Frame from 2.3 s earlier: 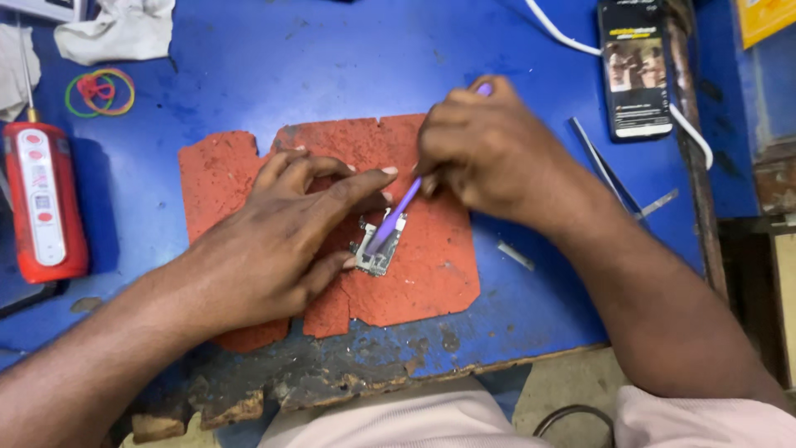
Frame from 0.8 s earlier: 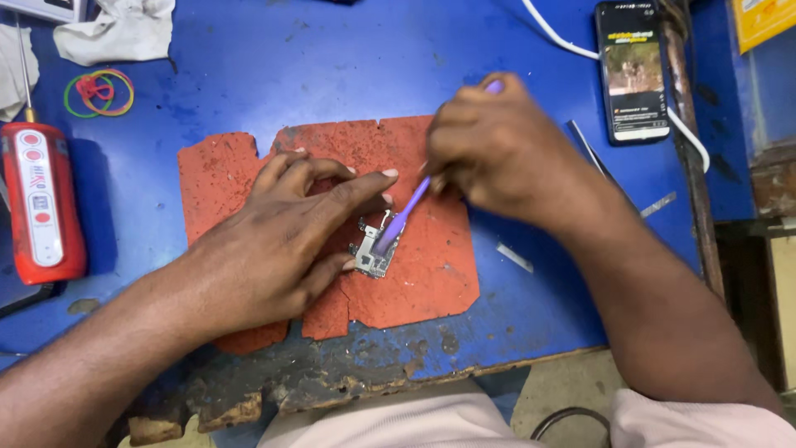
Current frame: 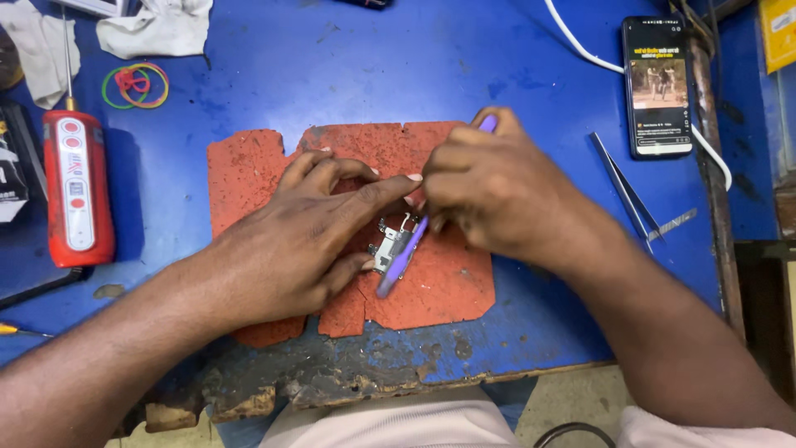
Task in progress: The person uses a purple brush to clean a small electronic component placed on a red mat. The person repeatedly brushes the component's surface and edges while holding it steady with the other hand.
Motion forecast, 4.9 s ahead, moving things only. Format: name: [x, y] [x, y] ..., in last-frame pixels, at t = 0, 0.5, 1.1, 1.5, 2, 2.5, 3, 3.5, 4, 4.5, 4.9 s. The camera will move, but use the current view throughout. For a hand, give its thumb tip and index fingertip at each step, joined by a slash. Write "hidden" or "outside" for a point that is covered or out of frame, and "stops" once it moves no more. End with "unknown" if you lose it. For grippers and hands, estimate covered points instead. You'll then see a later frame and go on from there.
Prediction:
purple toothbrush: [437, 205] [465, 171] [446, 179] [425, 207] [445, 179] [424, 213] [310, 215] [317, 200] [318, 212] [320, 207] [315, 197]
left hand: [366, 267]/[414, 173] [360, 271]/[409, 183] [364, 267]/[404, 166] [363, 245]/[401, 149] [347, 217]/[384, 126] [341, 201]/[366, 113] [344, 249]/[365, 243] [323, 227]/[331, 211] [331, 233]/[353, 228] [332, 222]/[350, 222] [327, 227]/[338, 224]
right hand: [454, 189]/[452, 200] [453, 181]/[456, 186] [454, 180]/[449, 185] [450, 191]/[448, 196] [448, 186]/[445, 187] [432, 219]/[440, 214] [436, 203]/[421, 167] [463, 147]/[458, 129] [519, 115]/[504, 103] [639, 41]/[630, 35] [465, 146]/[460, 129]

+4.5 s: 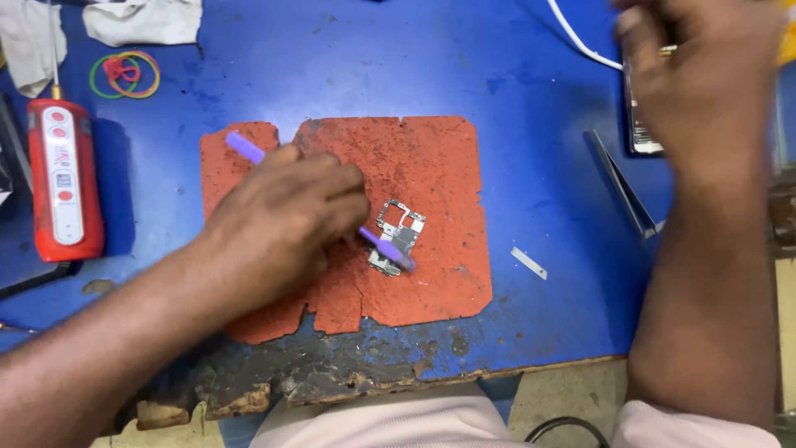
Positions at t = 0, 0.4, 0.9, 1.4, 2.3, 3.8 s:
purple toothbrush: [321, 202] [315, 191] [319, 195] [312, 183] [320, 197] [315, 183]
right hand: [644, 37]/[635, 30] [468, 141]/[463, 123] [468, 152]/[461, 135] [464, 154]/[458, 138] stops

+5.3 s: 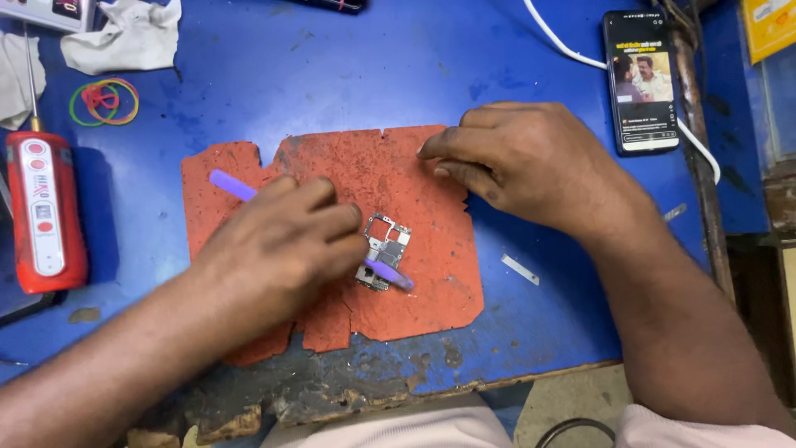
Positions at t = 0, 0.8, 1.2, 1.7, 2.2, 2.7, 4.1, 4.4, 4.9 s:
purple toothbrush: [312, 230] [302, 223] [301, 213] [286, 197] [307, 210] [314, 216] [308, 216] [297, 203] [315, 223]
left hand: [342, 254]/[349, 249] [319, 243]/[338, 238] [326, 239]/[343, 234] [325, 242]/[338, 230] [326, 236]/[343, 229] [334, 243]/[328, 242] [336, 248]/[332, 244] [339, 245]/[346, 237] [332, 257]/[340, 247]

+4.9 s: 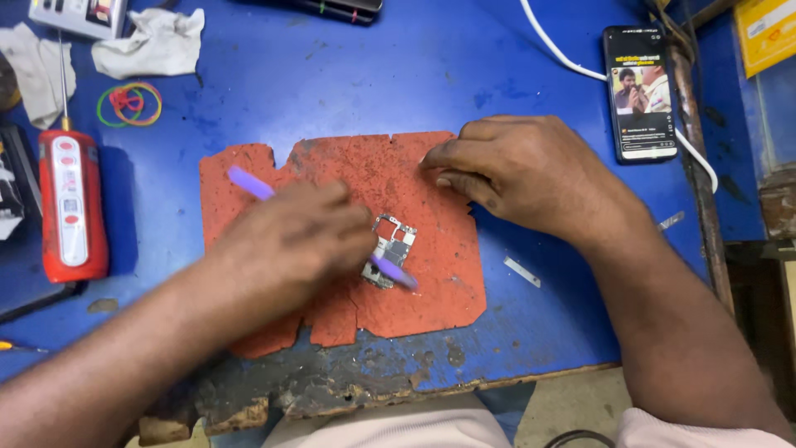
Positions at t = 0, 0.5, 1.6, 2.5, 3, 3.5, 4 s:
purple toothbrush: [323, 229] [330, 245] [311, 219] [325, 231] [311, 220] [300, 208] [301, 217]
left hand: [340, 261]/[347, 252] [356, 267]/[354, 259] [333, 244]/[338, 236] [355, 252]/[353, 243] [348, 252]/[354, 242] [329, 250]/[332, 245] [328, 258]/[339, 250]

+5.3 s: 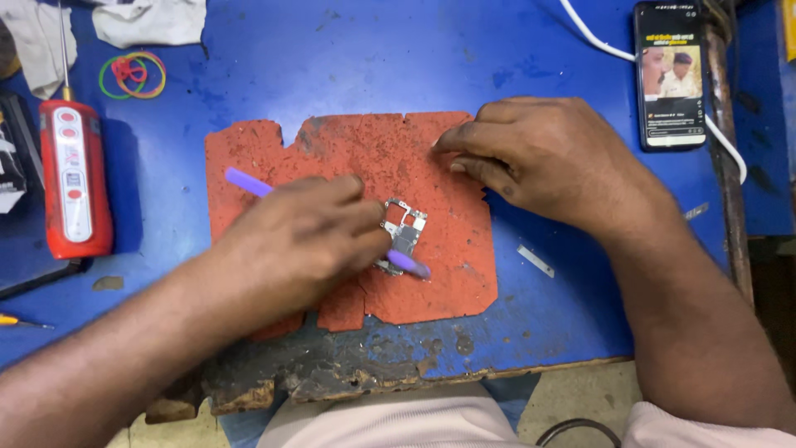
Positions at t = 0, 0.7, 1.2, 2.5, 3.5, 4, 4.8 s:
purple toothbrush: [327, 224] [309, 186] [332, 202] [317, 191] [312, 196] [305, 194] [318, 201]
left hand: [354, 249]/[350, 242] [337, 222]/[343, 218] [356, 233]/[352, 226] [349, 222]/[359, 220] [347, 227]/[361, 221] [337, 240]/[350, 229] [342, 230]/[359, 223]

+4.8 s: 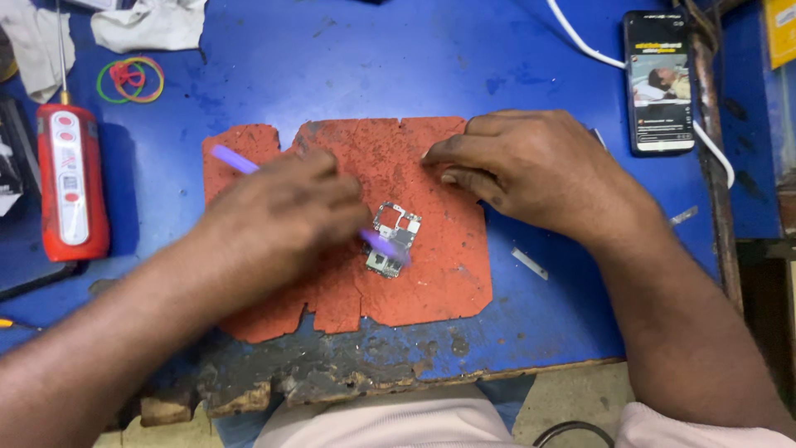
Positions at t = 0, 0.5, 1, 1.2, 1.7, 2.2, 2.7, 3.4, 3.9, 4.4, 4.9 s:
purple toothbrush: [311, 205] [327, 220] [323, 218] [311, 198] [300, 188] [323, 207] [317, 210] [324, 213] [298, 191] [323, 214] [310, 204]
left hand: [335, 233]/[352, 227] [353, 247]/[353, 239] [351, 245]/[346, 236] [341, 234]/[341, 224] [334, 224]/[338, 218] [342, 237]/[350, 227] [341, 237]/[356, 223] [350, 241]/[343, 233] [332, 223]/[336, 218] [346, 245]/[346, 237] [337, 229]/[354, 215]

